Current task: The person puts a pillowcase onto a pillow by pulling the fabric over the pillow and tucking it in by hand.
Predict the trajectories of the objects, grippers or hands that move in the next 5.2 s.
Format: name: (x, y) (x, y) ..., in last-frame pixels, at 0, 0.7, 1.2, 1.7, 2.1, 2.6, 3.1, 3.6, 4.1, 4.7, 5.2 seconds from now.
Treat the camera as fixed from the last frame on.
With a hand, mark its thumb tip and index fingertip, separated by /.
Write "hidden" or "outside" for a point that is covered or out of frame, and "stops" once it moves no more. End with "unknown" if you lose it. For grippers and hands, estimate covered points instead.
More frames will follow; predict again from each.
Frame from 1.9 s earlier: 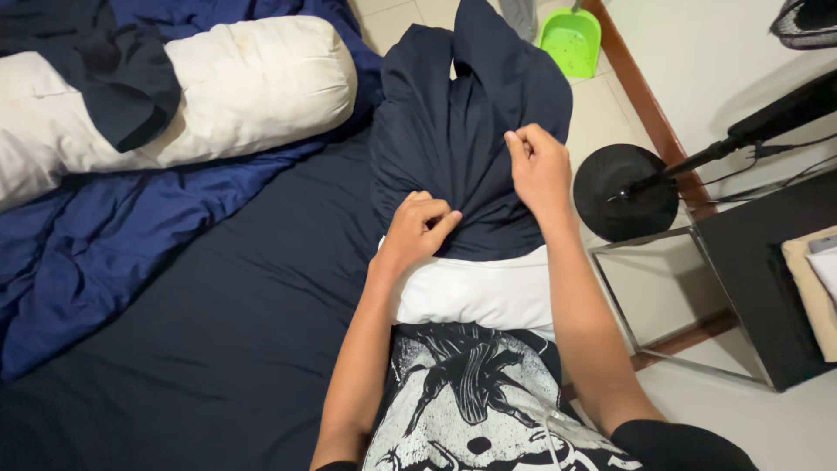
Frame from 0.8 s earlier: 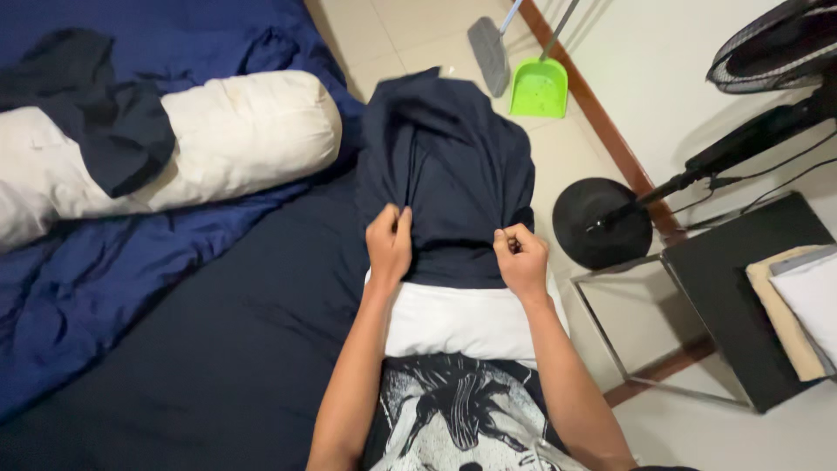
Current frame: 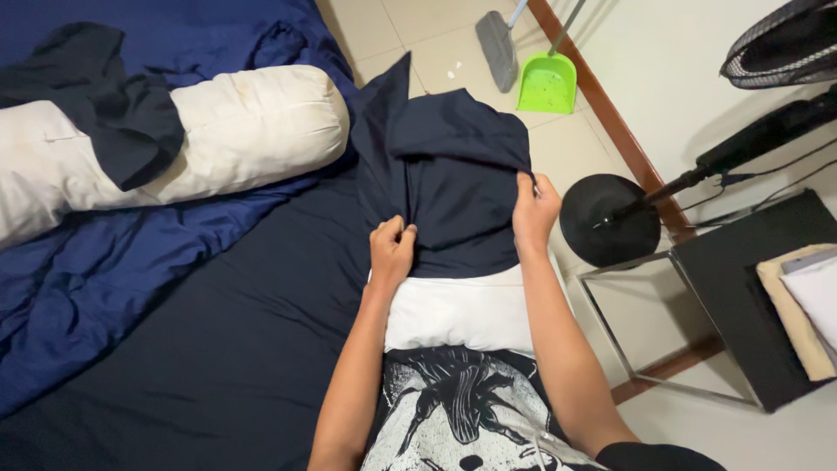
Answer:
left hand: (413, 225)/(397, 239) (406, 191)/(398, 196) (417, 235)/(420, 221) (418, 237)/(411, 223) (434, 233)/(390, 185) (441, 232)/(420, 196) (437, 231)/(436, 219) (443, 268)/(438, 244) (435, 254)/(439, 222) (439, 268)/(461, 253) (490, 276)/(477, 214)
right hand: (519, 175)/(518, 184) (526, 222)/(517, 227) (541, 191)/(557, 175) (556, 134)/(555, 131) (556, 158)/(574, 144) (496, 218)/(502, 222) (486, 247)/(493, 222) (481, 266)/(487, 266) (472, 278)/(482, 279) (494, 276)/(499, 245) (522, 234)/(521, 227)

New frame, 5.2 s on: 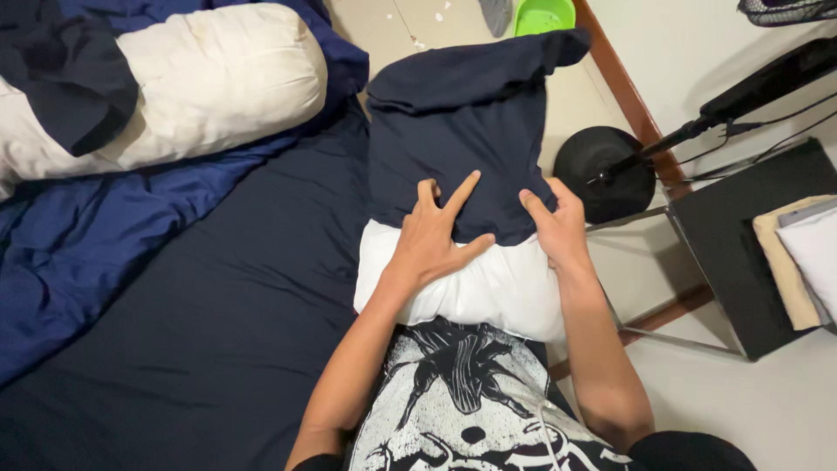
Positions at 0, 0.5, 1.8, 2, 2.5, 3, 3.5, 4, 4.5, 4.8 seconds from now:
navy pillowcase: (458, 133) (507, 96) (431, 75) (461, 64) (468, 98) (466, 102) (469, 95) (460, 119) (467, 138) (472, 157)
white pillow: (471, 277) (495, 246) (442, 206) (439, 205) (443, 220) (442, 232) (449, 226) (448, 244) (446, 262) (436, 279)
left hand: (488, 242)/(474, 174) (427, 204)/(432, 188) (406, 197)/(393, 145) (403, 195)/(383, 142) (343, 196)/(347, 169) (432, 140)/(420, 105) (445, 138)/(436, 121) (442, 165)/(439, 159) (458, 195)/(437, 137) (425, 179)/(431, 159)
right hand: (522, 195)/(520, 187) (435, 202)/(442, 185) (495, 166)/(507, 165) (502, 148)/(522, 138) (476, 167)/(498, 136) (452, 189)/(481, 150) (467, 160)/(486, 135) (482, 157)/(479, 146) (490, 208)/(482, 198) (482, 257)/(478, 246)

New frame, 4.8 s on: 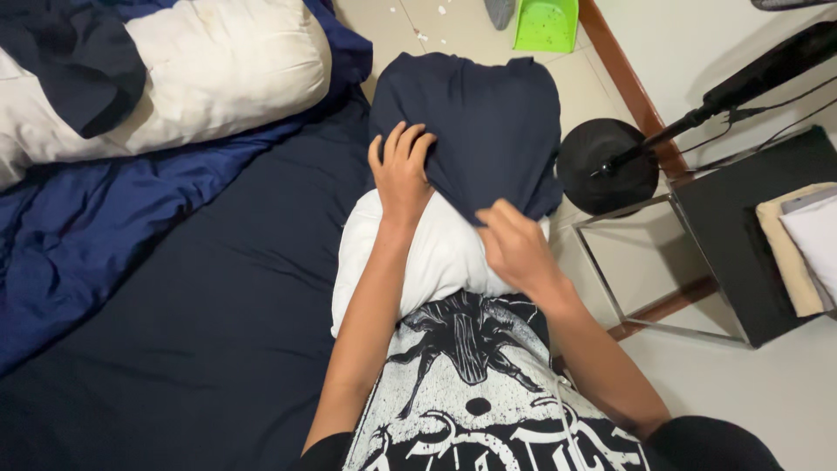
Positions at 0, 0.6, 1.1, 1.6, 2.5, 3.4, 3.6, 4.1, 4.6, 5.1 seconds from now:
navy pillowcase: (473, 131) (462, 138) (458, 130) (442, 126) (466, 110) (450, 127) (451, 127) (448, 127) stops
white pillow: (438, 251) (425, 270) (423, 284) (421, 263) (446, 256) (442, 260) stops
left hand: (427, 156)/(434, 136) (417, 167)/(417, 154) (427, 194)/(436, 175) (411, 194)/(405, 176) (461, 98)/(436, 91) (449, 147)/(438, 153) (440, 135)/(423, 145) (410, 125)/(401, 152) (378, 130)/(394, 147) (428, 139)/(400, 105)
right hand: (484, 228)/(480, 216) (484, 257)/(485, 244) (467, 256)/(461, 223) (446, 221)/(447, 185) (467, 146)/(472, 137) (466, 87)/(469, 89) (482, 86)/(486, 90) (489, 128)/(492, 117) (513, 100)/(519, 115) (512, 160)/(524, 171)

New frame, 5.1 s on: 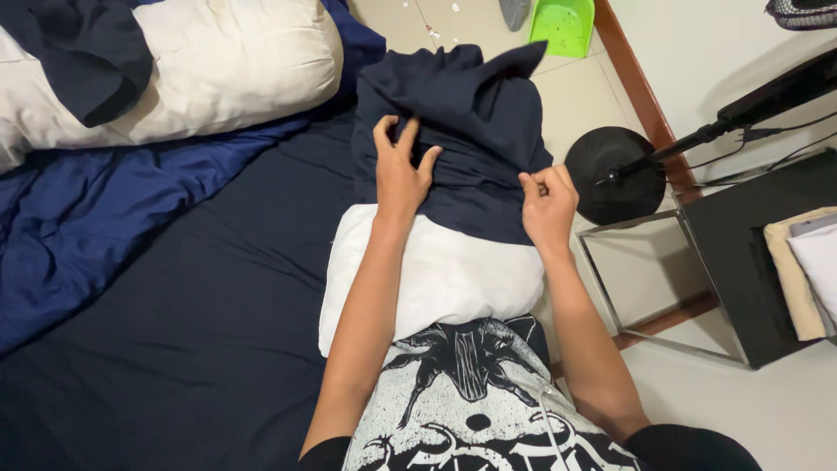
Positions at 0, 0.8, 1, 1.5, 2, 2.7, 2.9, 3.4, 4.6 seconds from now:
left hand: (437, 149)/(410, 113) (465, 173)/(452, 148) (457, 173)/(447, 122) (434, 168)/(438, 150) (430, 169)/(443, 135) (436, 167)/(440, 155) (437, 168)/(445, 134) (442, 177)/(443, 171) (441, 178)/(421, 137)
right hand: (522, 175)/(533, 186) (496, 139)/(497, 135) (494, 148)/(498, 149) (475, 180)/(487, 136) (491, 168)/(495, 153) (486, 170)/(490, 163) (486, 169)/(489, 151) (489, 177)/(492, 172) (482, 180)/(504, 144)

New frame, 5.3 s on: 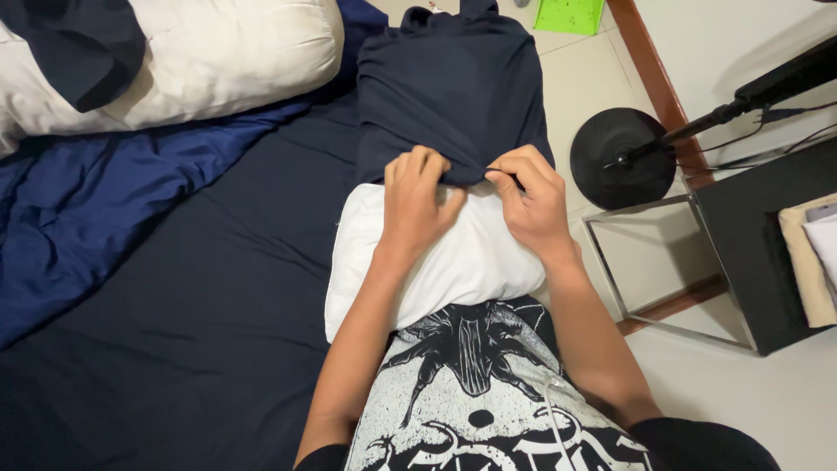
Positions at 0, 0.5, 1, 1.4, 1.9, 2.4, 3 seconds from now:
navy pillowcase: (451, 102) (449, 110) (446, 116) (439, 114) (442, 102) (431, 97) (450, 120)
white pillow: (445, 251) (432, 252) (433, 258) (429, 260) (442, 245) (442, 243) (445, 253)
left hand: (455, 192)/(445, 174) (349, 204)/(345, 185) (344, 228)/(344, 215) (321, 220)/(318, 214) (382, 208)/(368, 166) (466, 188)/(465, 122) (455, 177)/(463, 158)
right hand: (489, 171)/(495, 171) (466, 190)/(471, 185) (472, 190)/(483, 185) (466, 196)/(483, 192) (520, 170)/(522, 164) (500, 176)/(502, 170) (500, 217)/(503, 208)

